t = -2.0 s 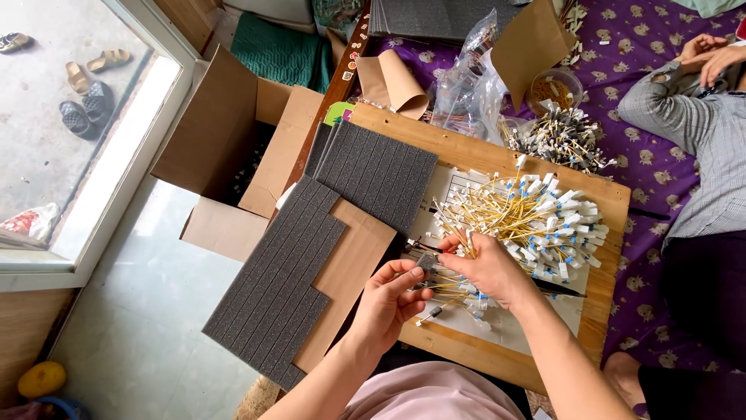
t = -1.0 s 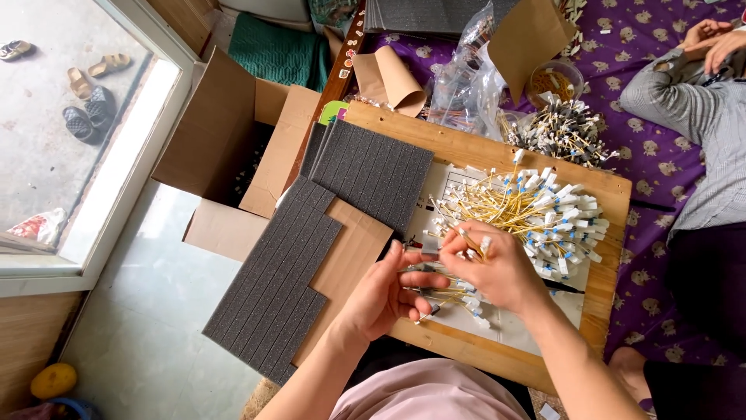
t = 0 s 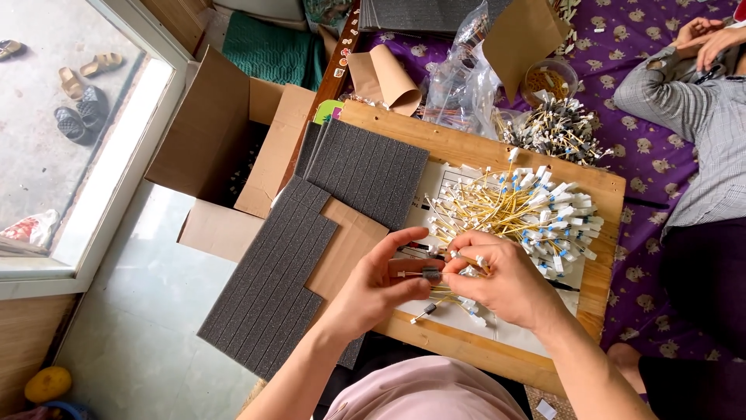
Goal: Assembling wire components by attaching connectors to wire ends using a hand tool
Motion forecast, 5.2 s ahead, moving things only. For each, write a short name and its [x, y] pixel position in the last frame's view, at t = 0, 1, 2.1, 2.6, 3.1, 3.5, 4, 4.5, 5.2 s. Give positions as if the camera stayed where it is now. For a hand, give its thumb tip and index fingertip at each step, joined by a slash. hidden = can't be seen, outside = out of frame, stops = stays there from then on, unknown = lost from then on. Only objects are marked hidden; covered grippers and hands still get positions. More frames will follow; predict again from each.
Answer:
small bunch of yellow wires with white connectors: [476, 267] [481, 240] [458, 246] [457, 242] [459, 242] [457, 245] [471, 246] [484, 258] [487, 280]
small gray foam piece: hidden hidden hidden [403, 270] [424, 255] [428, 256] [433, 251] [439, 267] [427, 263]
left hand: [429, 286]/[426, 229] [401, 261]/[405, 252] [326, 250]/[326, 231] [400, 276]/[387, 249] [420, 264]/[415, 264] [427, 254]/[418, 256] [406, 253]/[434, 277] [436, 273]/[433, 259] [404, 242]/[419, 237]
right hand: [448, 276]/[449, 280] [443, 242]/[435, 241] [430, 257]/[430, 252] [433, 254]/[432, 251] [437, 254]/[434, 254] [436, 256]/[434, 255] [445, 250]/[445, 261] [451, 266]/[453, 268] [446, 275]/[442, 275]

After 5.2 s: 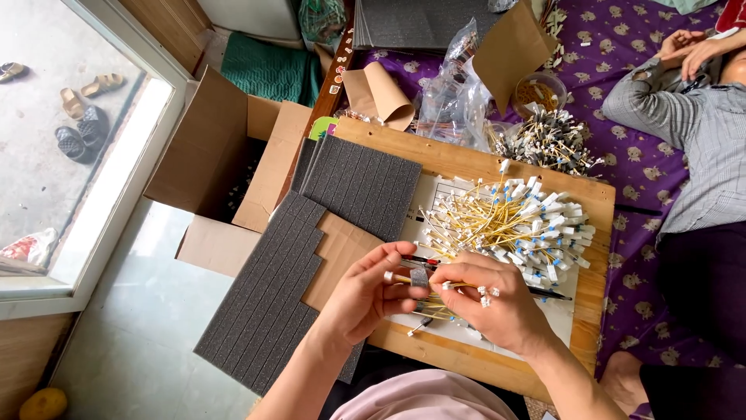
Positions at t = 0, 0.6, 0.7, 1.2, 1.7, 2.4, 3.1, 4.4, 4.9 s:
small bunch of yellow wires with white connectors: [478, 292] [469, 277] [474, 275] [474, 258] [461, 249] [446, 256] [450, 253] [471, 270] [487, 272]
small gray foam piece: hidden hidden hidden hidden hidden [371, 261] [418, 267] [423, 270] [429, 265]
left hand: [397, 256]/[412, 250] [425, 296]/[424, 257] [428, 292]/[425, 276] [397, 287]/[408, 274] [304, 254]/[322, 230] [363, 269]/[354, 263] [413, 278]/[406, 278] [400, 245]/[440, 261] [431, 271]/[433, 242]
right hand: [438, 287]/[434, 288] [434, 285]/[435, 297] [444, 275]/[430, 291] [456, 268]/[455, 248] [442, 251]/[434, 257] [432, 264]/[429, 261] [432, 264]/[429, 265] [441, 277]/[443, 277] [443, 273]/[444, 272]

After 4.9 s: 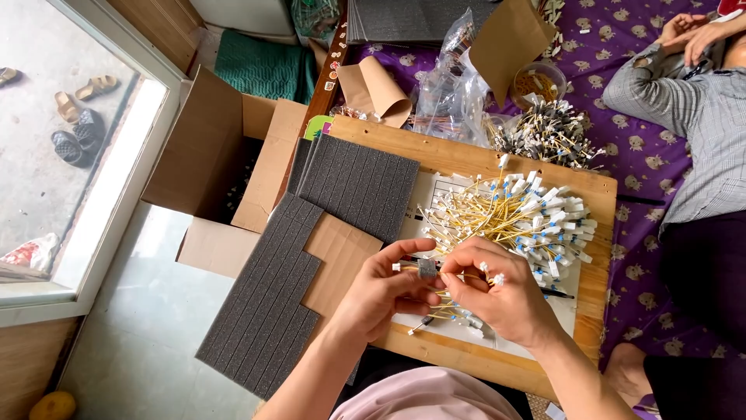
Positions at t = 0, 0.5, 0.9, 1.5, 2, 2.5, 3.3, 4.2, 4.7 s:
small bunch of yellow wires with white connectors: [487, 275] [478, 266] [495, 260] [446, 275] [426, 270] [438, 255] stops
small gray foam piece: hidden hidden hidden hidden hidden hidden [300, 214] [415, 268] [417, 271]
left hand: [430, 274]/[432, 244] [427, 292]/[422, 233] [430, 289]/[432, 289] [431, 263]/[428, 258] [396, 248]/[389, 269] [388, 247]/[377, 256] [308, 232]/[295, 212] [409, 275]/[408, 277] [417, 261]/[409, 267]
right hand: [442, 277]/[443, 276] [443, 276]/[448, 289] [472, 251]/[452, 256] [421, 280]/[411, 282] [413, 282]/[410, 269] [421, 259]/[422, 256] [427, 266]/[427, 261] [428, 268]/[430, 268] [430, 267]/[425, 268]

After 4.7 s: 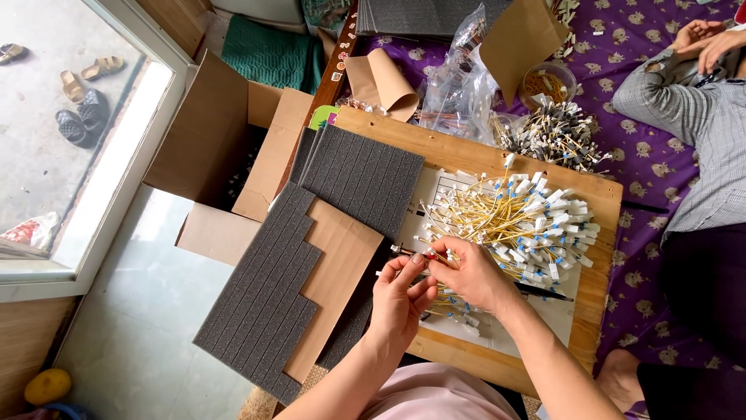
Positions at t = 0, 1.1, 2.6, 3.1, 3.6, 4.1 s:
small bunch of yellow wires with white connectors: [443, 258] [467, 285] [417, 262] [430, 252] [439, 254] [441, 256]
left hand: [420, 257]/[412, 262] [415, 272]/[424, 254] [413, 269]/[411, 254] [393, 244]/[391, 250] [290, 245]/[315, 218] [304, 247]/[297, 226]
right hand: [432, 264]/[427, 264] [443, 280]/[438, 285] [414, 271]/[416, 284] [421, 257]/[414, 252] [425, 264]/[425, 255] [427, 266]/[423, 264]

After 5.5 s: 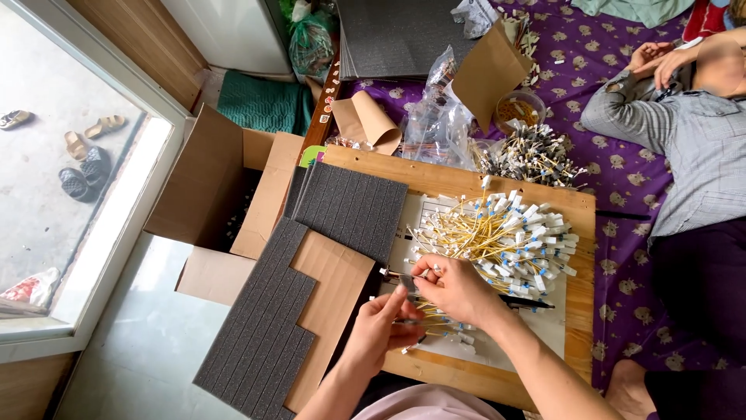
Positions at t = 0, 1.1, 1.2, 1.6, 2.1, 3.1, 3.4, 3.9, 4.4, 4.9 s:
small bunch of yellow wires with white connectors: [429, 273] [463, 301] [468, 293] [457, 294] hidden hidden hidden hidden hidden hidden
small gray foam piece: [407, 282] [417, 293] [419, 294] hidden hidden hidden hidden hidden hidden hidden
small gray foam piece: hidden hidden hidden hidden hidden [290, 242] [308, 244] [400, 289] [406, 290] [397, 281]
left hand: [404, 288]/[411, 312] [395, 295]/[402, 262] [405, 308]/[401, 260] [419, 308]/[415, 297] [422, 308]/[421, 291] [293, 249]/[294, 228] [310, 249]/[300, 245] [396, 298]/[393, 299] [405, 287]/[402, 286] [372, 279]/[413, 294]
right hand: [414, 283]/[413, 286] [435, 305]/[431, 307] [433, 300]/[433, 311] [423, 293]/[428, 319] [428, 297]/[411, 263] [408, 278]/[406, 274] [415, 276]/[407, 270] [414, 283]/[408, 277] [413, 284]/[405, 286] [413, 285]/[414, 294]

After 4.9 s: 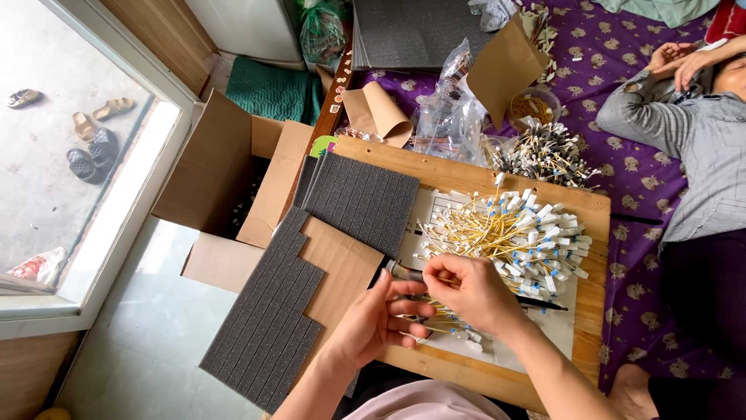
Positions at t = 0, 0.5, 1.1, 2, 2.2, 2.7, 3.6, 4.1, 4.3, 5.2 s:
small gray foam piece: [410, 275] [424, 285] [431, 291] hidden hidden hidden hidden hidden hidden hidden
small gray foam piece: hidden hidden hidden hidden hidden hidden [315, 238] [412, 280] stops
yellow wire with white connectors: [424, 276] [431, 285] [437, 292] [440, 309] [440, 309] [440, 309] hidden hidden hidden hidden
yellow wire with white connectors: hidden hidden hidden hidden hidden [489, 211] [418, 261] [421, 268] stops
left hand: [385, 272]/[425, 289] [429, 298]/[425, 267] [429, 310]/[428, 256] [289, 243]/[302, 219] [287, 243]/[301, 211] [294, 243]/[308, 204] [325, 246]/[316, 239] [408, 290]/[403, 288] [411, 287]/[408, 286] [412, 279]/[408, 282]
right hand: [427, 280]/[428, 290] [439, 288]/[437, 295] [442, 293]/[447, 308] [484, 241]/[487, 247] [495, 229]/[490, 229] [496, 208]/[486, 198] [419, 273]/[417, 275] [427, 280]/[429, 276] stops

